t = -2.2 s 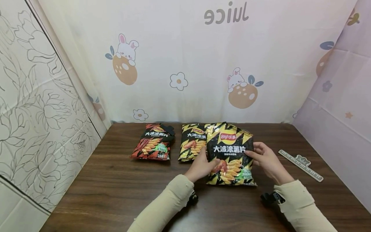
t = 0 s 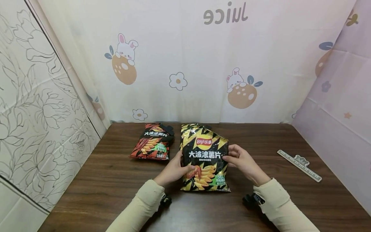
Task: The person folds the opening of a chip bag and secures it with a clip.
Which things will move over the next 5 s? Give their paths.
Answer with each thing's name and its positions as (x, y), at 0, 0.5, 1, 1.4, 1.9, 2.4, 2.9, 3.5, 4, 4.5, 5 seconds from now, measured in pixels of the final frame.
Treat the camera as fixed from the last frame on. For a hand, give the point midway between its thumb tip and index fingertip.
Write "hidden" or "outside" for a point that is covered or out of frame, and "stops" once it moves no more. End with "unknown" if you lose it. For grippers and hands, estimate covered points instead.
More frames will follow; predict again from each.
left hand: (196, 156) (191, 158) (190, 159) (188, 159) (188, 159) (186, 157) (181, 143) (193, 131) (203, 126) (210, 128) (211, 130)
right hand: (230, 154) (228, 154) (228, 145) (226, 141) stops

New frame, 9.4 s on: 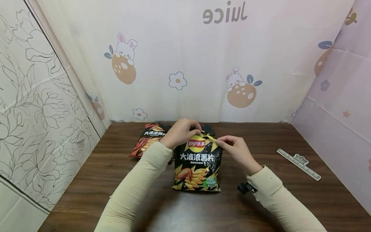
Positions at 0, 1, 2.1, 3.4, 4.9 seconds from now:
right hand: (222, 142) (251, 130) (298, 140) unknown

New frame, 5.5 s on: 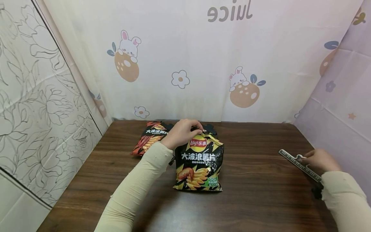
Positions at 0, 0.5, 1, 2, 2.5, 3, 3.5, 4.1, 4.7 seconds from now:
long white piano-pattern clip: (300, 164) (297, 161) (288, 151) (261, 132) (245, 130) (233, 134) (225, 138) (220, 139) (217, 140)
right hand: (310, 161) (308, 158) (299, 148) (272, 128) (255, 126) (243, 131) (235, 134) (230, 136) (226, 136)

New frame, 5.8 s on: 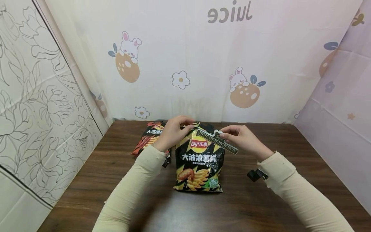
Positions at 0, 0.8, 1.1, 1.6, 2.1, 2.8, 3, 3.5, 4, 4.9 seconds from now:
large black and yellow chip bag: (199, 160) (199, 160) (199, 161) (199, 161) (200, 160) (200, 161) (200, 160) (200, 161) (204, 159) (217, 155)
long white piano-pattern clip: (217, 140) (218, 140) (218, 140) (217, 140) (218, 140) (219, 140) (218, 140) (218, 139) (222, 139) (235, 136)
left hand: (200, 125) (184, 130) (188, 144) (195, 157) (195, 158) (195, 157) (195, 157) (195, 157) (199, 157) (209, 154)
right hand: (226, 135) (226, 135) (226, 135) (226, 135) (227, 133) (235, 138) (233, 142) (226, 153) (218, 161) (232, 154)

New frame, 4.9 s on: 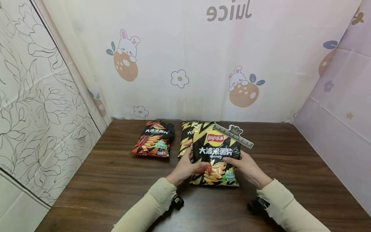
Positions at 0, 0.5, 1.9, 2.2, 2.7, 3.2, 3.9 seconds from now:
large black and yellow chip bag: (216, 155) (227, 153) (246, 144) stops
long white piano-pattern clip: (234, 135) (245, 134) (264, 126) (261, 125) (258, 124) (256, 125) (255, 129)
left hand: (207, 153) (215, 155) (231, 167) (234, 167) (237, 167) (240, 166) (239, 166)
right hand: (231, 154) (243, 150) (261, 140) (260, 138) (260, 135) (260, 135) (266, 136)

